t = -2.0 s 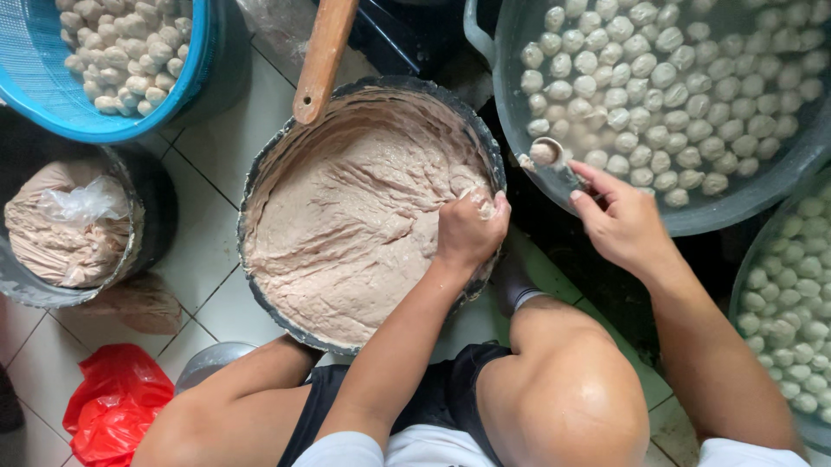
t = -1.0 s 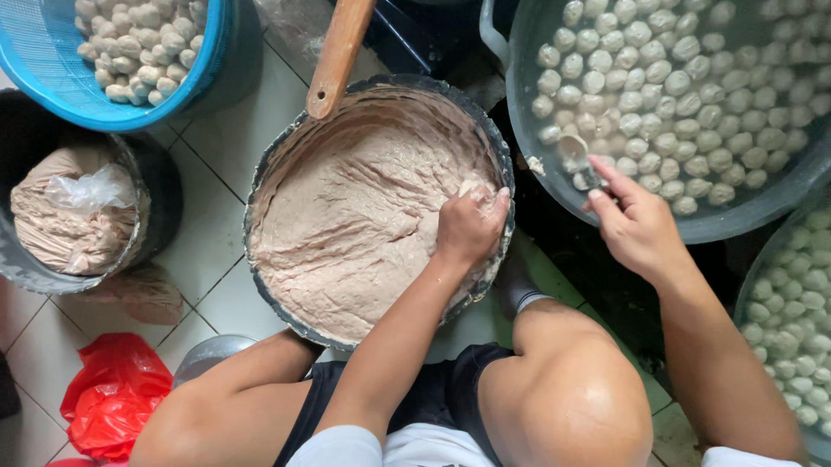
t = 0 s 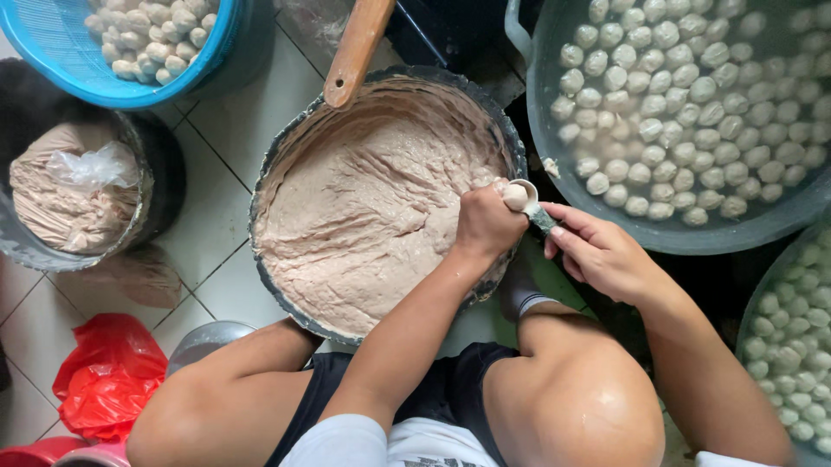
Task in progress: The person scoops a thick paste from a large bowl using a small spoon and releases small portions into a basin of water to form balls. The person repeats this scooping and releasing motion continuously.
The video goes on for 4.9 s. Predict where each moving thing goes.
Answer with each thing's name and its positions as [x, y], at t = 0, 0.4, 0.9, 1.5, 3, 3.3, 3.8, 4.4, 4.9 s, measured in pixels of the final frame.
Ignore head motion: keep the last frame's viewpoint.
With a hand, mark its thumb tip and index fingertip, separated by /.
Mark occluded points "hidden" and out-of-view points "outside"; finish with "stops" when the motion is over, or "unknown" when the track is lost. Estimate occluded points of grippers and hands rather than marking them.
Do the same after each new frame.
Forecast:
small metal spoon with wrapped handle: [532, 208] [590, 142] [546, 197] [591, 167] [534, 209] [563, 193] [536, 219] [591, 200] [540, 223]
left hand: [528, 197]/[514, 197] [492, 143]/[452, 126] [520, 191]/[502, 194] [527, 187]/[512, 198] [521, 198]/[508, 198] [526, 194]/[513, 204] [532, 206]/[520, 204] [527, 199]/[510, 210] [532, 207]/[518, 210]
right hand: [566, 221]/[544, 199] [594, 175]/[599, 144] [574, 211]/[567, 194] [593, 209]/[593, 179] [566, 232]/[553, 205] [576, 228]/[568, 197] [572, 243]/[557, 212] [596, 234]/[590, 199] [572, 246]/[552, 221]

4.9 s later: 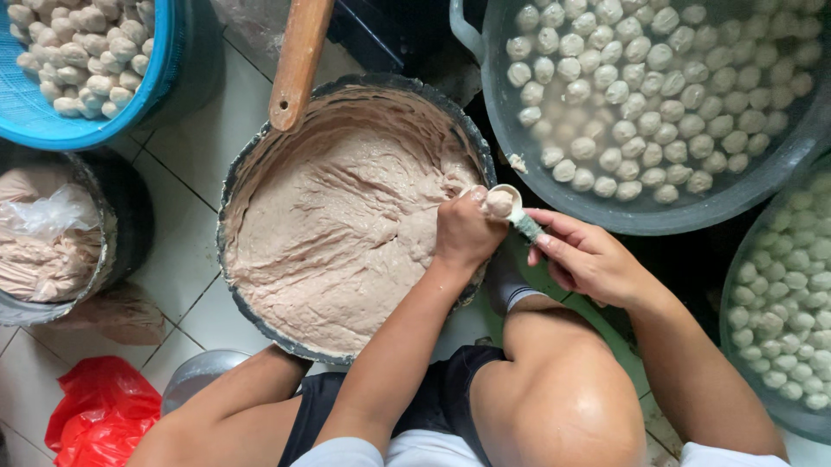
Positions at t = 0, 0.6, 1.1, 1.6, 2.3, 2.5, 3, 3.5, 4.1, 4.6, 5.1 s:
small metal spoon with wrapped handle: [515, 215] [517, 214] [547, 134] [545, 171] [561, 153] [517, 197] [561, 155] [507, 214] [525, 193] [560, 145] [515, 208]
left hand: [505, 200]/[491, 204] [507, 200]/[494, 204] [478, 213]/[437, 194] [493, 190]/[476, 194] [497, 186]/[481, 200] [499, 192]/[484, 196] [497, 189]/[477, 197] [498, 199]/[486, 201] [499, 188]/[487, 197] [485, 197]/[470, 194] [493, 198]/[481, 203]
right hand: [549, 236]/[528, 212] [553, 230]/[535, 205] [557, 170]/[557, 136] [561, 188]/[557, 174] [563, 198]/[559, 169] [547, 215]/[534, 188] [564, 195]/[561, 155] [537, 227]/[519, 196] [551, 212]/[537, 182] [564, 184]/[565, 149] [547, 218]/[535, 197]

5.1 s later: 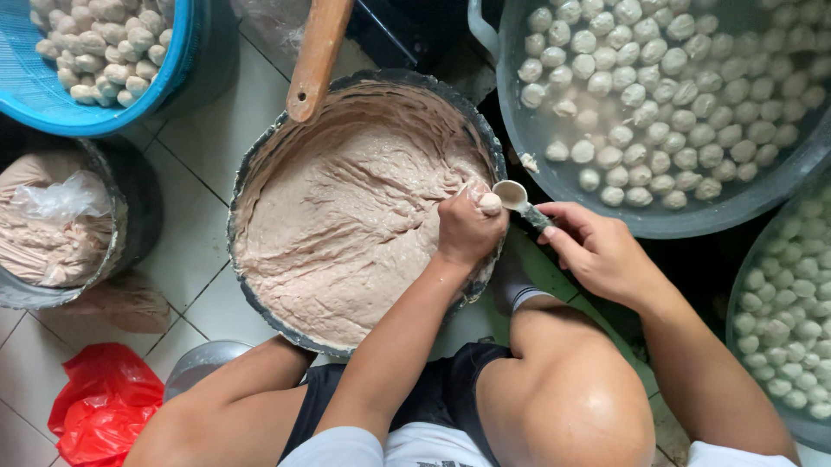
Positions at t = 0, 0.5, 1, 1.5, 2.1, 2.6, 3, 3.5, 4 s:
small metal spoon with wrapped handle: [525, 208] [574, 156] [542, 188] [606, 145] [546, 192] [519, 215] [577, 161] [517, 218] [534, 193]
left hand: [503, 197]/[491, 202] [509, 190]/[494, 205] [506, 186]/[480, 182] [495, 186]/[485, 196] [507, 193]/[493, 207] stops
right hand: [556, 219]/[545, 198] [576, 201]/[571, 171] [569, 210]/[557, 181] [602, 183]/[602, 157] [562, 227]/[551, 194] [556, 233]/[536, 206] [577, 202]/[575, 164] [553, 230]/[529, 205] [559, 217]/[549, 187]

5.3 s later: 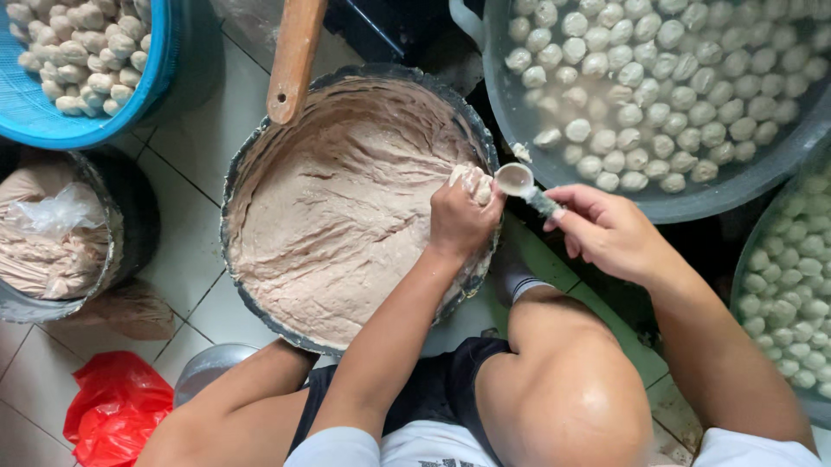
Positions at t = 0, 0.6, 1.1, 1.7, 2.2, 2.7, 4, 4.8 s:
small metal spoon with wrapped handle: [530, 193] [555, 163] [512, 204] [557, 149] [513, 187] [541, 158] [615, 112] [517, 197]
left hand: [499, 184]/[485, 186] [500, 179]/[485, 193] [507, 189]/[491, 186] [491, 184]/[478, 192] [497, 187]/[486, 194] [500, 179]/[486, 188] [483, 161]/[459, 165] [499, 186]/[481, 195]
right hand: [559, 200]/[543, 184] [567, 199]/[559, 170] [551, 215]/[530, 189] [568, 185]/[565, 163] [548, 203]/[533, 184] [564, 187]/[554, 157] [610, 139]/[620, 120] [547, 224]/[532, 198]

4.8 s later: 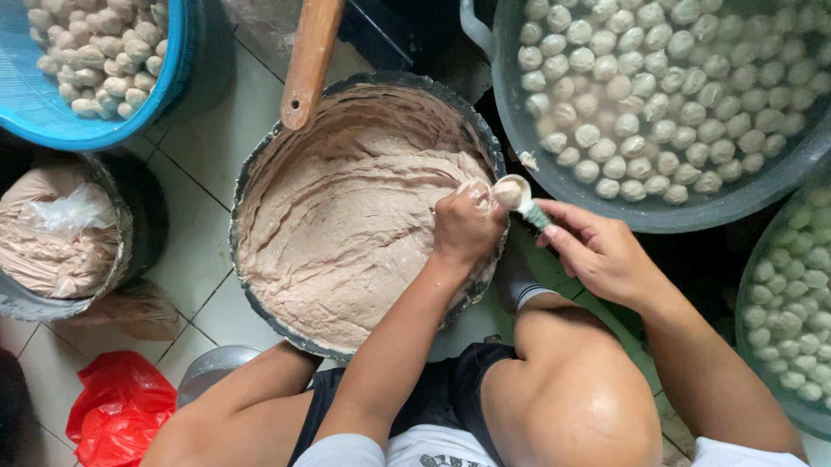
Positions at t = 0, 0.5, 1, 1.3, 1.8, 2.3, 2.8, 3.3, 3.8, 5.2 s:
small metal spoon with wrapped handle: [525, 205] [529, 208] [581, 178] [533, 209] [573, 183] [523, 219] [651, 126] [518, 222] [613, 150] [538, 205]
left hand: [507, 194]/[489, 202] [509, 198]/[495, 201] [501, 194]/[483, 195] [503, 201]/[489, 208] [510, 196]/[497, 209] [518, 206]/[491, 198] [494, 185]/[488, 195] [510, 202]/[496, 205] [511, 192]/[497, 208] [506, 193]/[490, 205]
right hand: [555, 232]/[539, 206] [564, 229]/[548, 197] [586, 212]/[585, 171] [563, 234]/[548, 200] [577, 217]/[575, 180] [565, 232]/[542, 205] [634, 169]/[644, 141] [561, 239]/[541, 213] [612, 193]/[616, 156] [577, 218]/[566, 196]

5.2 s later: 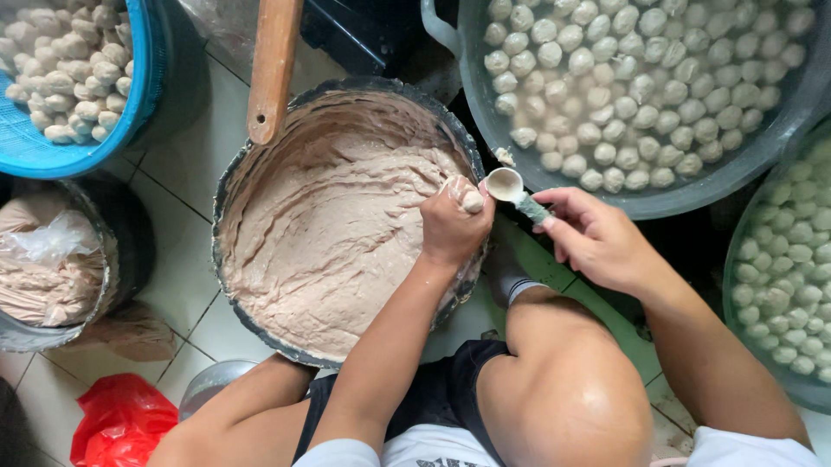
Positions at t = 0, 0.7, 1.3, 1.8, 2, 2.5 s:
small metal spoon with wrapped handle: [519, 198] [528, 156] [563, 139] [497, 208] [505, 184] [496, 195]
right hand: [558, 209]/[546, 187] [545, 194]/[535, 166] [569, 183]/[566, 147] [534, 222]/[514, 195] [536, 211]/[517, 184] [530, 211]/[511, 182]

